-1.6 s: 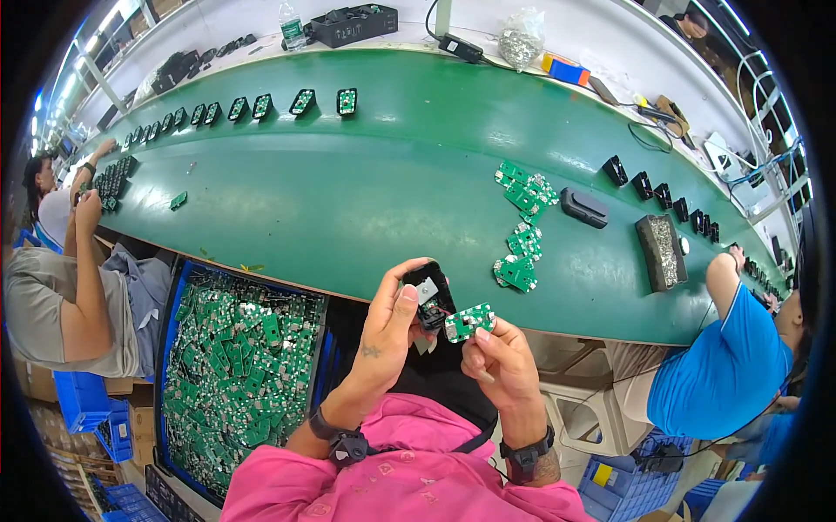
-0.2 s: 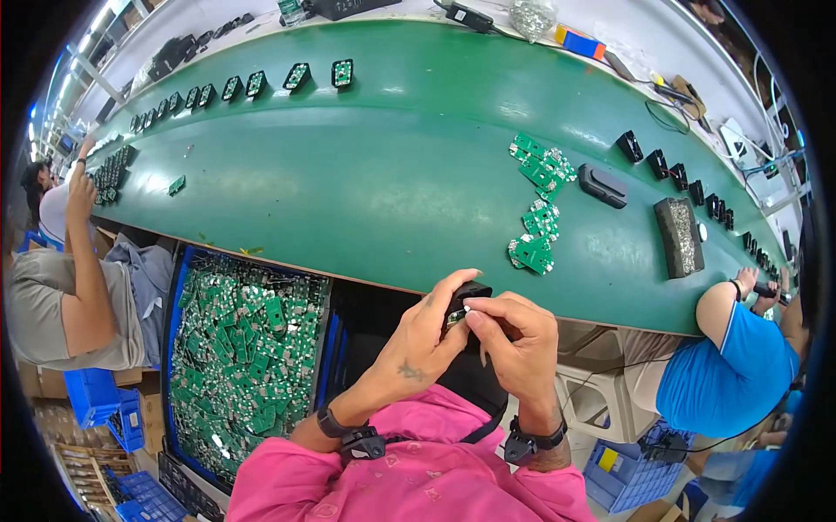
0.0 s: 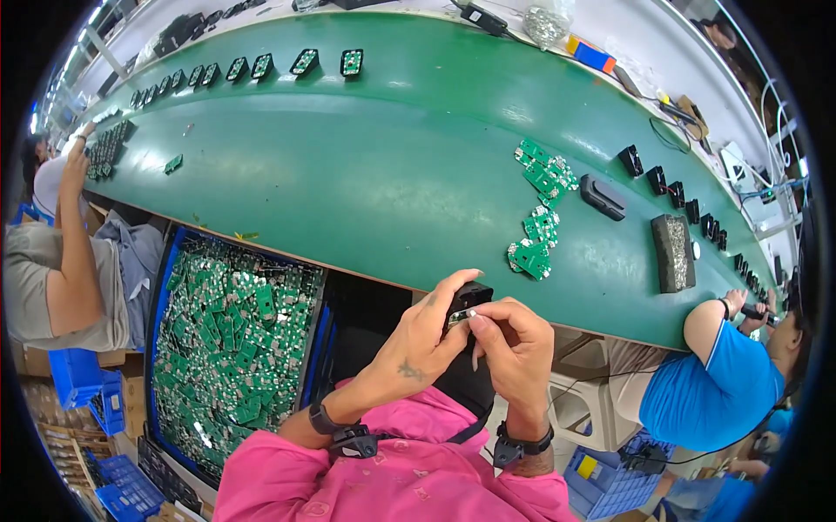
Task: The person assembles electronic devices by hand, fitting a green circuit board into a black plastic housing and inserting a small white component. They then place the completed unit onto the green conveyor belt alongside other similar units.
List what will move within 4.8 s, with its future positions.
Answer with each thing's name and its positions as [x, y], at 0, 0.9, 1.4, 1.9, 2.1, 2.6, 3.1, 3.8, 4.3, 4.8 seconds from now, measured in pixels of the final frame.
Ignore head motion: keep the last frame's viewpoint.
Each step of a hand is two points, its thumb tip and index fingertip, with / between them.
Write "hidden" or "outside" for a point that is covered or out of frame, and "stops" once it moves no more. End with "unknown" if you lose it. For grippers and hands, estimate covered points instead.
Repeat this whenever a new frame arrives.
black plastic housing: [469, 300] [477, 296] [482, 296] [478, 298] [475, 297] [452, 296] [425, 276] [487, 322] [490, 317] [479, 274]
green circuit board: [461, 315] [478, 315] [484, 311] [487, 314] [479, 313] [454, 318] [442, 299] [488, 324] [491, 317] [479, 274]
left hand: [466, 321]/[470, 274] [465, 327]/[472, 265] [468, 327]/[483, 269] [487, 331]/[490, 266] [484, 330]/[483, 267] [479, 325]/[476, 264] [473, 310]/[465, 255] [473, 334]/[496, 290] [476, 318]/[485, 284] [466, 279]/[477, 249]
right hand: [475, 319]/[470, 314] [492, 330]/[491, 325] [488, 329]/[488, 325] [500, 314]/[503, 314] [489, 318]/[488, 316] [480, 318]/[482, 323] [497, 325]/[496, 326] [497, 324]/[496, 332] [503, 311]/[508, 287] [489, 275]/[494, 247]

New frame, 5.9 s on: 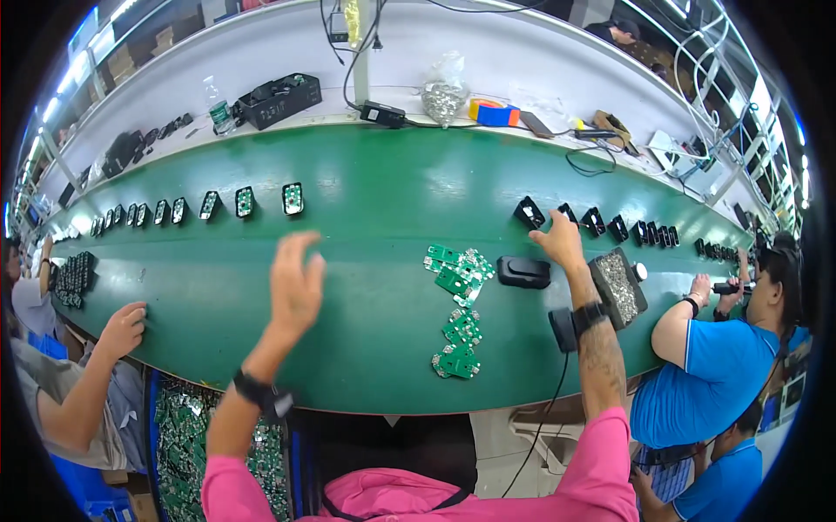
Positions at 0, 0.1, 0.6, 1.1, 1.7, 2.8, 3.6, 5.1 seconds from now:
black plastic housing: [529, 213] [528, 211] [387, 355] [367, 396] [370, 412] [372, 414] [378, 422] [376, 422]
green circuit board: hidden hidden hidden [454, 273] [453, 371] [395, 439] [408, 413] [388, 419]
left hand: [312, 257]/[311, 237] [345, 313]/[347, 295] [372, 358]/[375, 328] [345, 383]/[365, 363] [371, 406]/[377, 372] [385, 419]/[373, 375] [375, 422]/[385, 378] [390, 427]/[388, 388]
right hand: [533, 234]/[549, 214] [528, 227]/[544, 215] [406, 385]/[411, 349] [461, 289]/[464, 272] [455, 369]/[447, 368] [399, 434]/[398, 424] [409, 413]/[417, 396] [407, 427]/[409, 418]

